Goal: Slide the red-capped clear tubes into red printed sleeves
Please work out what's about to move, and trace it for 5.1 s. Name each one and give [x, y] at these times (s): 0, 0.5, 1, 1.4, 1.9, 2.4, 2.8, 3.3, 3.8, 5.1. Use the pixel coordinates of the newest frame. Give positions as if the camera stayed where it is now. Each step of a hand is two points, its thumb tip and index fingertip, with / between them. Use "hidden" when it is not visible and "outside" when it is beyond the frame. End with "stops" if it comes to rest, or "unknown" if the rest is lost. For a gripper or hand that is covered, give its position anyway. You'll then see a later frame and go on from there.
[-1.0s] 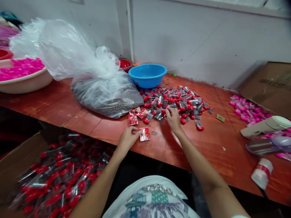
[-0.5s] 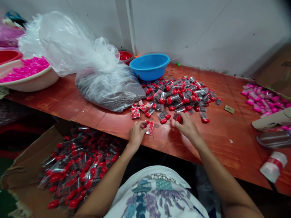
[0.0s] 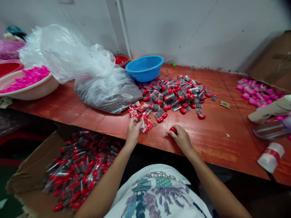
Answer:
stack of red printed sleeves: [146, 125] [152, 129] [151, 130] [153, 131] [151, 131] [152, 128] [153, 127] [152, 126] [152, 127] [156, 132]
red-capped clear tube: [173, 130] [164, 129] [167, 128] [169, 128] [163, 130] [164, 132] [165, 132] [161, 131] [162, 131] [186, 131]
left hand: [144, 121]/[140, 122] [157, 131]/[157, 127] [157, 129]/[154, 126] [158, 130]/[155, 125] [154, 124]/[152, 123] [157, 125]/[154, 124] [162, 130]/[159, 126] stops
right hand: [169, 131]/[171, 131] [159, 132]/[162, 126] [161, 132]/[165, 124] [162, 130]/[166, 124] [164, 134]/[166, 124] [163, 135]/[163, 128] [163, 136]/[167, 131] [165, 137]/[164, 128] [166, 136]/[167, 128] [179, 133]/[179, 128]

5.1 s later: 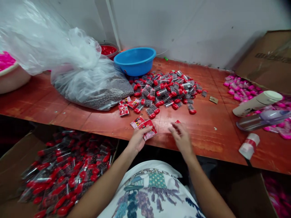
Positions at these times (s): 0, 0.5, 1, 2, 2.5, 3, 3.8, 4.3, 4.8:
stack of red printed sleeves: [148, 129] [140, 127] [138, 127] [141, 128] [139, 127] [138, 126] [139, 125] [146, 130] [146, 132]
red-capped clear tube: [151, 113] [151, 113] [151, 126] [155, 126] [149, 131] [147, 132] [149, 133] [155, 131] [162, 130]
left hand: [153, 127]/[151, 123] [142, 124]/[141, 122] [139, 122]/[138, 122] [143, 122]/[142, 120] [143, 122]/[142, 122] [148, 127]/[144, 126] [149, 128]/[146, 125] [152, 127]/[149, 124] [149, 129]/[147, 123]
right hand: [171, 129]/[171, 124] [152, 120]/[145, 116] [153, 128]/[150, 125] [155, 129]/[155, 124] [151, 132]/[151, 127] [152, 132]/[154, 127] [153, 134]/[152, 126] [156, 135]/[155, 127] unknown

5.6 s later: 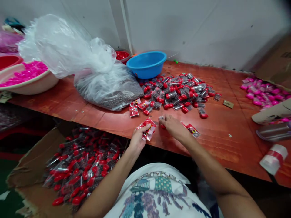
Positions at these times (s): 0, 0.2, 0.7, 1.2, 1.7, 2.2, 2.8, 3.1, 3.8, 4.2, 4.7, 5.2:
stack of red printed sleeves: [148, 129] [148, 129] [147, 129] [148, 127] [148, 126] [149, 126] [149, 127] [151, 128] [155, 133] [154, 134] [153, 133] [153, 131]
red-capped clear tube: [162, 123] [162, 128] [162, 128] [158, 130] [160, 131] [159, 131] [161, 131] [163, 130] [195, 127] [193, 129] stops
red-capped clear tube: [202, 113] [202, 113] [202, 113] [202, 113] [202, 113] [202, 113] [202, 113] [202, 113] [202, 113] [202, 110] [215, 123] [170, 132]
left hand: [151, 125]/[149, 124] [150, 122]/[149, 123] [147, 122]/[147, 122] [151, 121]/[149, 121] [154, 125]/[151, 122] [158, 131]/[155, 125] [159, 131]/[155, 126] [161, 132]/[158, 127] [159, 129]/[158, 122] [158, 130]/[157, 125] [158, 132]/[156, 127] [161, 130]/[157, 127]
right hand: [163, 124]/[160, 123] [162, 130]/[159, 125] [162, 130]/[160, 124] [158, 135]/[158, 129] [160, 134]/[161, 130] [163, 132]/[163, 132] [163, 136]/[163, 129] [167, 136]/[166, 126] [199, 127]/[196, 125] [208, 117]/[199, 112] [214, 121]/[213, 123] [162, 136]/[165, 124]

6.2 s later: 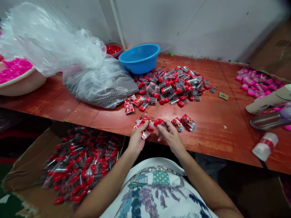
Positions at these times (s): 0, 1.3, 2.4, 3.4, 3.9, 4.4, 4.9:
stack of red printed sleeves: [146, 127] [145, 123] [146, 122] [150, 128] [149, 125] [140, 122] [141, 123]
red-capped clear tube: [161, 124] [158, 127] [156, 127] [186, 114] [191, 121] stops
left hand: [149, 121]/[148, 120] [153, 125]/[150, 119] [155, 126]/[152, 120] [156, 127]/[154, 119] [153, 123]/[151, 120] [140, 118]/[139, 117] [143, 119]/[141, 117]
right hand: [159, 126]/[159, 121] [158, 130]/[157, 121] [157, 132]/[157, 121] [190, 119]/[188, 114] [164, 124]/[163, 116] [152, 105]/[147, 100] [145, 106]/[149, 98]

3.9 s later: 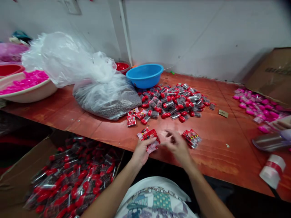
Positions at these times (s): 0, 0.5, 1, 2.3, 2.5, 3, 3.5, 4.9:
stack of red printed sleeves: [151, 140] [142, 136] [144, 137] [144, 138] [143, 138] [142, 135] [143, 135] [148, 138]
red-capped clear tube: [153, 114] [152, 115] hidden [156, 138] [158, 139] [157, 142] stops
left hand: [156, 138]/[154, 135] [143, 132]/[142, 131] [145, 133]/[143, 131] [148, 134]/[146, 133] [149, 135]/[147, 133] [151, 135]/[149, 133] [152, 137]/[149, 129] [159, 145]/[154, 133]
right hand: [166, 140]/[166, 132] [155, 119]/[150, 114] [148, 120]/[152, 112] [159, 143]/[159, 135] [161, 144]/[160, 136] [160, 146]/[158, 138] [162, 149]/[159, 141] [162, 149]/[161, 142]

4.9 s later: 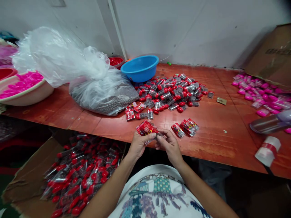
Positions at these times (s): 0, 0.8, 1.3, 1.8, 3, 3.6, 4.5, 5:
stack of red printed sleeves: [145, 129] [150, 132] [153, 132] [147, 138] [148, 134] [145, 135] [143, 133] [143, 132]
red-capped clear tube: [156, 133] [159, 135] [162, 131] hidden [174, 117] stops
red-capped clear tube: hidden hidden [155, 107] [154, 106] [158, 127] [160, 134] [154, 134] [153, 135]
left hand: [155, 134]/[151, 124] [161, 135]/[158, 133] [163, 132]/[160, 130] [151, 135]/[150, 129] [157, 134]/[154, 128] [151, 133]/[149, 128] [147, 127]/[146, 126] [150, 131]/[149, 127]
right hand: [159, 138]/[158, 131] [161, 138]/[159, 132] [166, 136]/[164, 130] [159, 111]/[154, 108] [155, 133]/[156, 124] [155, 140]/[163, 123] [153, 139]/[155, 125] [154, 138]/[156, 124]

